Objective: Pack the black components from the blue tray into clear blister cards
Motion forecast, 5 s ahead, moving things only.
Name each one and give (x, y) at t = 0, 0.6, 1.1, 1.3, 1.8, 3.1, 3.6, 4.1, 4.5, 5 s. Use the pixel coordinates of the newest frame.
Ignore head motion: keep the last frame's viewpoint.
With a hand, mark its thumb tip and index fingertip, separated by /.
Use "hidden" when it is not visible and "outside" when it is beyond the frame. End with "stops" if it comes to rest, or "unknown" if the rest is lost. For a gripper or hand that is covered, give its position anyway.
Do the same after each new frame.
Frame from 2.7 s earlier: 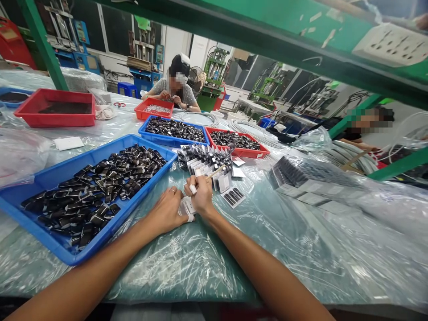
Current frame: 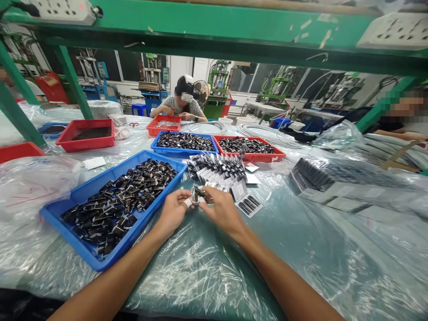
thin wooden stick: hidden hidden hidden hidden hidden hidden (209, 201) (241, 203) (270, 206) (225, 179)
silver blister pack: (196, 196) (193, 195) (190, 196) (190, 197) (187, 194) (189, 198) (192, 203) (193, 203) (194, 201) (184, 195)
silver blister pack: (249, 206) (249, 206) (249, 206) (249, 206) (249, 206) (249, 206) (249, 206) (249, 206) (249, 213) (193, 276)
left hand: (196, 199)/(193, 196) (188, 197)/(192, 192) (195, 200)/(191, 191) (196, 201)/(191, 191) (187, 200)/(188, 191) (195, 205)/(190, 193) (190, 206)/(186, 180) (189, 206)/(198, 197) (197, 201)/(201, 197) (221, 247)/(202, 222)
right hand: (204, 202)/(198, 193) (201, 201)/(196, 188) (194, 206)/(193, 187) (194, 203)/(191, 190) (215, 192)/(210, 182) (211, 202)/(199, 192) (215, 191)/(210, 192) (252, 211)/(253, 204) (265, 211)/(260, 212) (225, 193)/(227, 208)

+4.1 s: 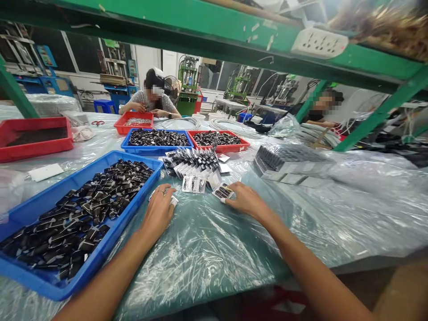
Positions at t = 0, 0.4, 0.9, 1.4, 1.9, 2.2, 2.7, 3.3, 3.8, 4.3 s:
thin wooden stick: (216, 191) (240, 189) (200, 171) (208, 169) (201, 172) (200, 178) (204, 173) (198, 186) (194, 175) (199, 175)
silver blister pack: (173, 199) (173, 197) (161, 193) stops
silver blister pack: (223, 193) (223, 198) (177, 270) (180, 223) (184, 218) (182, 220) (183, 216) (180, 220) (174, 217) (178, 213)
left hand: (168, 203)/(177, 192) (175, 197)/(179, 192) (201, 235)/(182, 216) (183, 236)/(185, 208) (185, 226)/(183, 211) (185, 224)/(182, 214) (184, 228)/(178, 213) (188, 224)/(180, 215) (181, 224)/(177, 211) (178, 222)/(177, 206)
right hand: (227, 197)/(227, 191) (237, 194)/(233, 197) (201, 184)/(204, 197) (205, 179)/(203, 182) (185, 178)/(196, 196) (181, 187)/(193, 205) (188, 171)/(191, 193) (179, 193)/(192, 215) (176, 176)/(179, 199) (184, 182)/(191, 197)

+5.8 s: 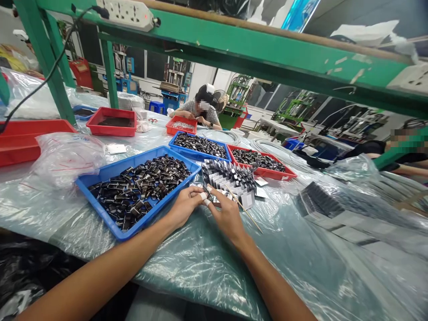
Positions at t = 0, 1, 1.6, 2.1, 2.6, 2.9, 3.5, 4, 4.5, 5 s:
silver blister pack: (203, 193) (200, 188) (206, 187) (210, 190) (209, 194) (205, 187) (205, 187) (211, 203) (208, 206) (208, 200)
clear blister card: hidden (223, 196) (227, 203) (231, 209) stops
silver blister pack: hidden hidden hidden hidden hidden hidden hidden hidden (252, 201) (206, 201)
left hand: (209, 192)/(205, 192) (204, 197)/(202, 190) (205, 183)/(206, 183) (211, 193)/(209, 188) (208, 191)/(209, 189) (207, 186)/(208, 184) (211, 197)/(205, 185) (200, 205)/(206, 181) (213, 231)/(210, 232) (198, 191)/(204, 191)
right hand: (208, 200)/(205, 188) (222, 194)/(220, 185) (214, 197)/(207, 185) (206, 198)/(206, 185) (220, 170)/(219, 152) (218, 196)/(212, 185) (219, 199)/(215, 186) (239, 185)/(232, 182) (250, 201)/(252, 192) (249, 206)/(237, 194)

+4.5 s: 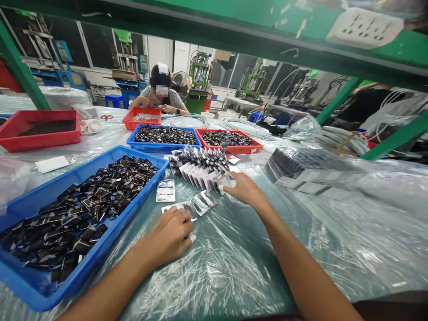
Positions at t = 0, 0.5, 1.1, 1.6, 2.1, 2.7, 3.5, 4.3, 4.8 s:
thin wooden stick: hidden hidden (236, 194) (213, 202) (239, 192) (202, 183) (201, 182) (205, 186) (199, 187)
silver blister pack: (175, 209) (171, 203) (166, 195) stops
silver blister pack: (226, 184) (173, 202) (191, 231) (191, 231) (187, 222) (184, 223) (184, 227) (180, 224) (185, 201)
left hand: (189, 232)/(186, 235) (161, 193)/(169, 192) (192, 242)/(188, 222) (196, 236)/(192, 219) (187, 232)/(178, 212) (187, 231)/(181, 213) (190, 230)/(183, 213) (182, 230)/(177, 216) (178, 201)/(173, 190)
right hand: (224, 185)/(225, 174) (220, 193)/(207, 184) (223, 175)/(215, 199) (194, 192)/(195, 218) (221, 175)/(223, 201) (182, 179)/(183, 204) (179, 190)/(191, 213) (180, 189)/(185, 213) (205, 179)/(206, 175)

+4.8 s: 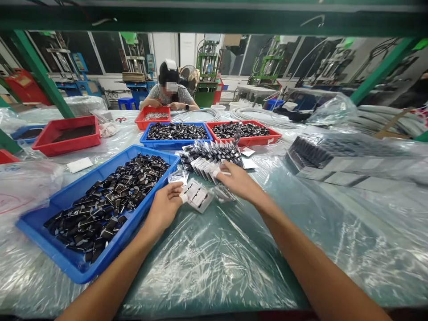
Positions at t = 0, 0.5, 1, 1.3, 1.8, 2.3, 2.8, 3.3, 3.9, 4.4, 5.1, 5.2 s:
thin wooden stick: (211, 181) (206, 182) (202, 183) (202, 183) (202, 183) (202, 183) (202, 183) (202, 183) (202, 183) (223, 175) (247, 167) (251, 167)
silver blister pack: (197, 195) (191, 190) (186, 189) (172, 185) (178, 185) (178, 188) (178, 184) (174, 187) (169, 188) (175, 190) (178, 186) (178, 186)
silver blister pack: hidden hidden hidden hidden hidden hidden hidden hidden hidden hidden (240, 169) (233, 176)
left hand: (191, 195)/(186, 184) (187, 196)/(184, 187) (186, 188)/(184, 182) (177, 184)/(178, 179) (188, 187)/(188, 180) (189, 190)/(185, 181) (181, 185)/(179, 177) (187, 192)/(178, 180) (183, 192)/(179, 181) (183, 205)/(183, 181) (193, 209)/(193, 195) (186, 196)/(188, 190)
right hand: (217, 172)/(217, 169) (190, 196)/(187, 184) (199, 168)/(192, 160) (182, 172)/(175, 161) (195, 196)/(187, 182) (195, 195)/(184, 178) (187, 159)/(174, 145) (191, 197)/(181, 179) (209, 182)/(198, 171) (202, 178)/(194, 182) (247, 171)/(244, 171) (245, 167)/(238, 163)

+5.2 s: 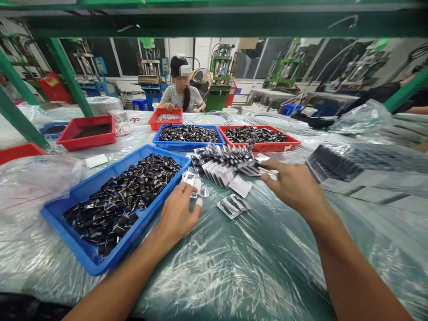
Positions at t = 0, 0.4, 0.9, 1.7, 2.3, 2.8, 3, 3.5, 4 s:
thin wooden stick: (267, 173) (275, 184) (242, 187) (235, 187) (244, 185) (240, 180) hidden hidden hidden
silver blister pack: (247, 182) (205, 217) (209, 221) (206, 222) (207, 221) (211, 221) (208, 199) (200, 191) (203, 193)
left hand: (197, 199)/(199, 193) (208, 233)/(208, 209) (206, 227)/(204, 212) (207, 229)/(202, 214) (208, 229)/(202, 213) (207, 227)/(207, 211) (201, 209)/(200, 189) (199, 192)/(199, 191) (196, 193)/(198, 192)
right hand: (261, 173)/(254, 168) (249, 172)/(246, 191) (216, 181)/(222, 203) (208, 181)/(216, 203) (218, 178)/(225, 202) (214, 186)/(225, 201) (226, 186)/(229, 185) (199, 198)/(200, 183) (215, 182)/(210, 176)

